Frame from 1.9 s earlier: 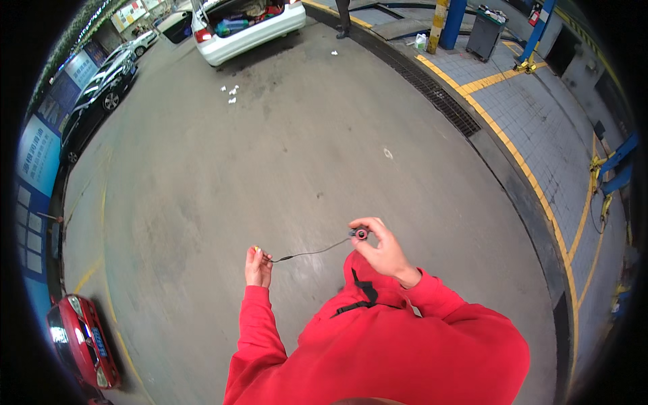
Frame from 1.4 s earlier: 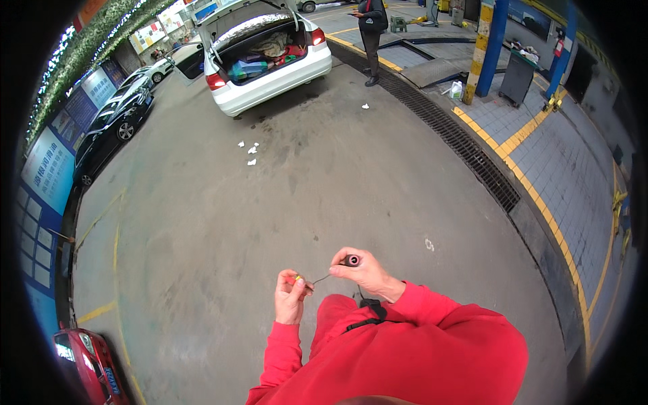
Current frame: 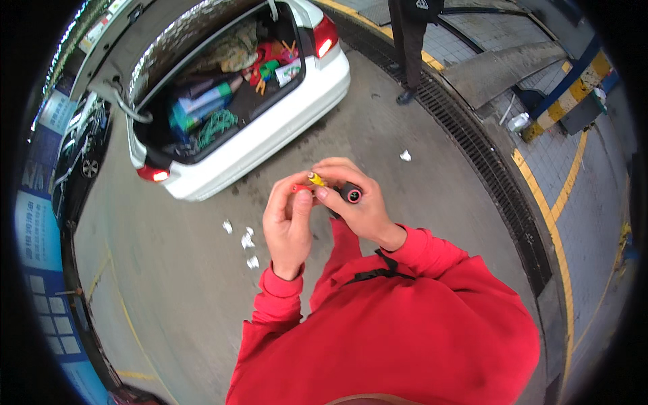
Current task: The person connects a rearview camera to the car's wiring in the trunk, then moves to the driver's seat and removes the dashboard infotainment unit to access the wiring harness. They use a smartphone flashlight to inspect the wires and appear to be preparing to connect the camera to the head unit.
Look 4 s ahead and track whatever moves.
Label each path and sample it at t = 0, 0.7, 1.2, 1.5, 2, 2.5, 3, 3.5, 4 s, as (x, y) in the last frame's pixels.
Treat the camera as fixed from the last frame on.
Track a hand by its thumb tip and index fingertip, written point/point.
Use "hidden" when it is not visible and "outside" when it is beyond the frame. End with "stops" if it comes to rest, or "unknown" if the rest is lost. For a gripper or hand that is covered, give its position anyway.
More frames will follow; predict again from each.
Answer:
small black rearview camera with cable: (351, 193) outside outside outside outside outside outside outside outside
left hand: (303, 189)/(303, 171) outside outside outside outside stops
right hand: (320, 191)/(316, 174) outside outside outside outside outside outside outside outside

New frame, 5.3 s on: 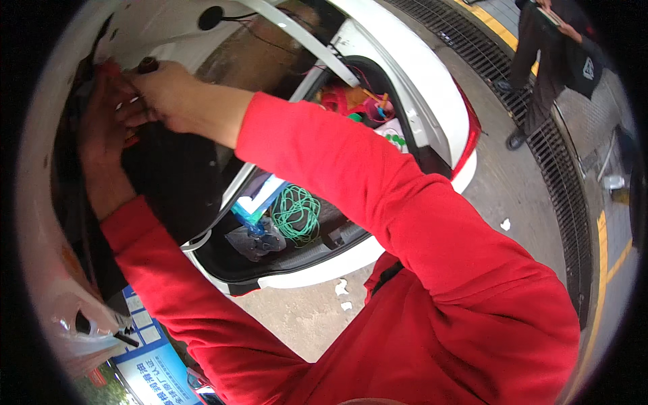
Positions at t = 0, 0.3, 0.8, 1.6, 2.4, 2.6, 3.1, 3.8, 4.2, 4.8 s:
small black rearview camera with cable: (148, 66) (228, 87) (335, 179) (363, 236) (378, 232) (372, 237) (402, 234) (399, 211) (386, 207) (387, 210)
car wiring lead with red and yellow connectors: (106, 69) (119, 79) hidden hidden hidden hidden hidden hidden hidden hidden
left hand: (104, 85)/(121, 77) (83, 96)/(99, 84) (125, 272)/(109, 237) (233, 341)/(234, 341) (210, 333)/(211, 332) (216, 338)/(214, 334) (278, 303)/(287, 291) (382, 301)/(376, 295) (384, 302)/(382, 298) (378, 298)/(377, 298)
right hand: (124, 75)/(120, 88) (198, 83)/(198, 96) (319, 167)/(305, 172) (389, 228)/(354, 215) (396, 235)/(370, 210) (380, 246)/(370, 208) (400, 246)/(403, 205) (415, 219)/(395, 194) (395, 201)/(380, 191) (380, 207)/(379, 187)

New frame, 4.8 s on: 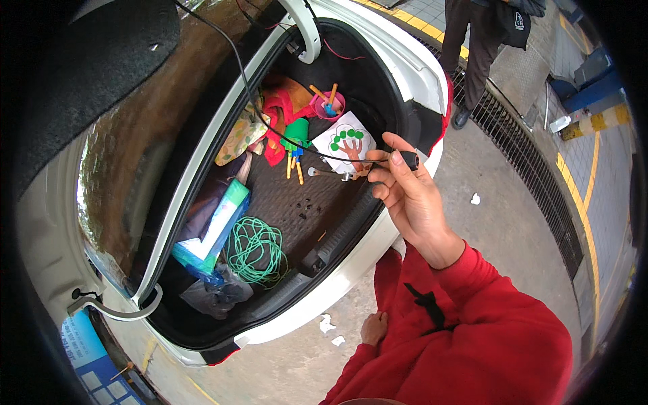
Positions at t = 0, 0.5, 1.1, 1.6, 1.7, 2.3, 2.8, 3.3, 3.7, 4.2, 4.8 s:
small black rearview camera with cable: (407, 160) (482, 117) (520, 32) (509, 8) (498, 2) (368, 145) (321, 144) (319, 151) (312, 155) (321, 160) (324, 156)
left hand: (385, 312)/(383, 315) (377, 305)/(374, 307) (388, 284)/(383, 283) (397, 273)/(389, 272) (398, 271)/(390, 270) (392, 261)/(385, 260) (392, 267)/(386, 266) (391, 274)/(385, 273) (388, 270)/(382, 269) (386, 270)/(381, 270) (392, 267)/(386, 267)
right hand: (401, 153)/(385, 138) (465, 97)/(441, 75) (498, 19)/(461, 4) outside outside (357, 127)/(350, 131) (312, 126)/(311, 138) (319, 136)/(310, 145) (320, 172)/(299, 152) (331, 192)/(312, 142) (319, 170)/(310, 153)

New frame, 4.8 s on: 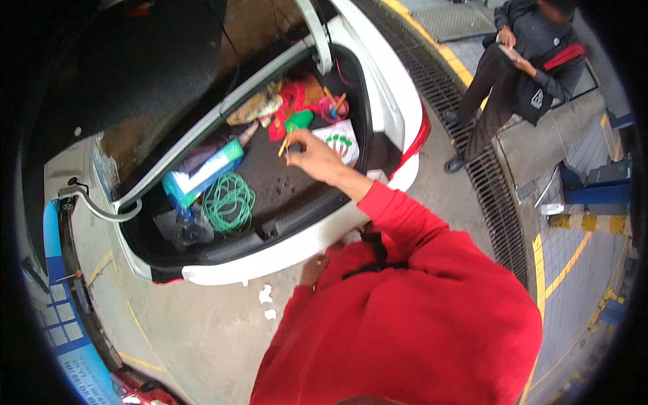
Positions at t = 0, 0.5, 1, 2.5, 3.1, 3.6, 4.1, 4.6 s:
small black rearview camera with cable: (295, 148) (271, 140) (281, 133) (189, 123) stops
left hand: (327, 258)/(324, 257) (332, 258)/(330, 258) (323, 228)/(317, 219) outside unknown
right hand: (288, 156)/(287, 142) (272, 151)/(263, 133) (277, 138)/(266, 122) outside outside outside outside outside

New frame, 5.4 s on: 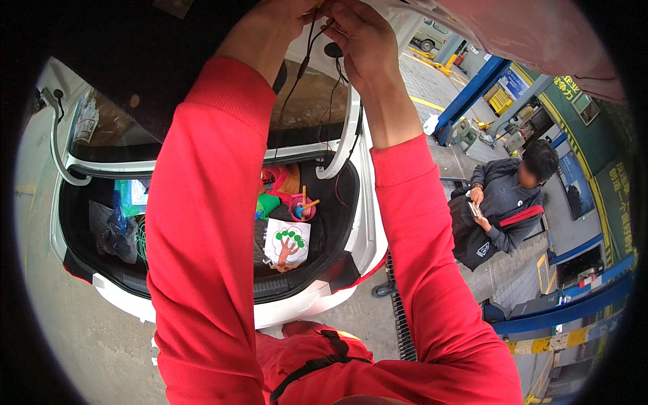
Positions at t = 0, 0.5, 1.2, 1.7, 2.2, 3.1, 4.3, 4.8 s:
right hand: (336, 0)/(330, 10) (340, 1)/(340, 6) (337, 10)/(340, 4) (340, 1)/outside outside outside outside outside

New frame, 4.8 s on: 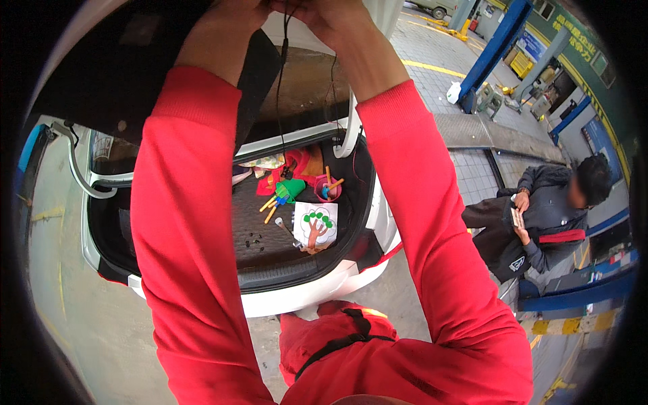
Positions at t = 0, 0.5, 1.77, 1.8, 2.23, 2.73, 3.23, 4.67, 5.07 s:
left hand: outside outside (310, 345)/(291, 342) (310, 345)/(290, 343) (310, 349)/(287, 348) (286, 385)/(275, 381) outside unknown
right hand: outside outside (351, 330)/(355, 331) (352, 329)/(356, 330) (346, 334)/(350, 331) (320, 348)/(326, 349) (231, 366)/(244, 363) (142, 313)/(148, 313) (128, 275)/(136, 277)

